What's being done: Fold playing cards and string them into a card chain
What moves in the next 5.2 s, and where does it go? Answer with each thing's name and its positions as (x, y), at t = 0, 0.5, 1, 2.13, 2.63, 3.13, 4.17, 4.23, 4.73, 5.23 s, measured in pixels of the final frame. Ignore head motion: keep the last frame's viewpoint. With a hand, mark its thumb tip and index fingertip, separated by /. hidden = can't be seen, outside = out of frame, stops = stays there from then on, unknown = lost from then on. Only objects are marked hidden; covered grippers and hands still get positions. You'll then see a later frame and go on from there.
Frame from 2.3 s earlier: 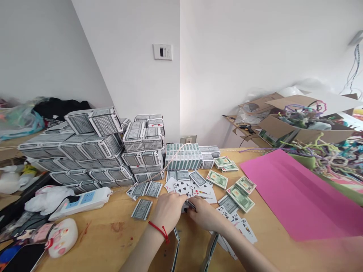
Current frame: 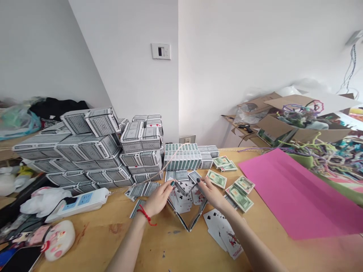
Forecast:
folded playing card chain: (187, 206) (190, 213) (190, 216) (185, 226) (173, 233) (173, 233) (174, 235) (174, 235) (177, 235) (178, 229)
loose pile of playing cards: (185, 194) (185, 194) (185, 194) (185, 194) (185, 194) (186, 190) (210, 191) (211, 191) (217, 194) (217, 196)
left hand: (173, 185)/(177, 181) (178, 191)/(184, 187) (183, 193)/(185, 191) (162, 226)/(174, 201) (142, 223)/(159, 200) (155, 203)/(159, 194) (166, 223)/(173, 202) (168, 223)/(175, 203) (177, 220)/(180, 216) (160, 211)/(166, 209)
right hand: (199, 181)/(198, 186) (195, 190)/(192, 192) (192, 189)/(190, 193) (213, 219)/(194, 198) (199, 205)/(183, 193) (174, 200)/(164, 194) (197, 204)/(188, 199) (199, 203)/(190, 199) (205, 194)/(199, 192) (204, 216)/(191, 204)

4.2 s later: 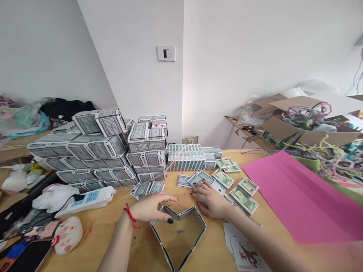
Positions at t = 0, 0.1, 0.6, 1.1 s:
loose pile of playing cards: (214, 192) (215, 192) (221, 195) (221, 197)
left hand: (170, 222)/(178, 202) (172, 222)/(180, 203) (182, 219)/(184, 215) (165, 211)/(170, 209)
right hand: (201, 205)/(192, 199) (203, 204)/(194, 200) (209, 195)/(203, 193) (208, 216)/(195, 204)

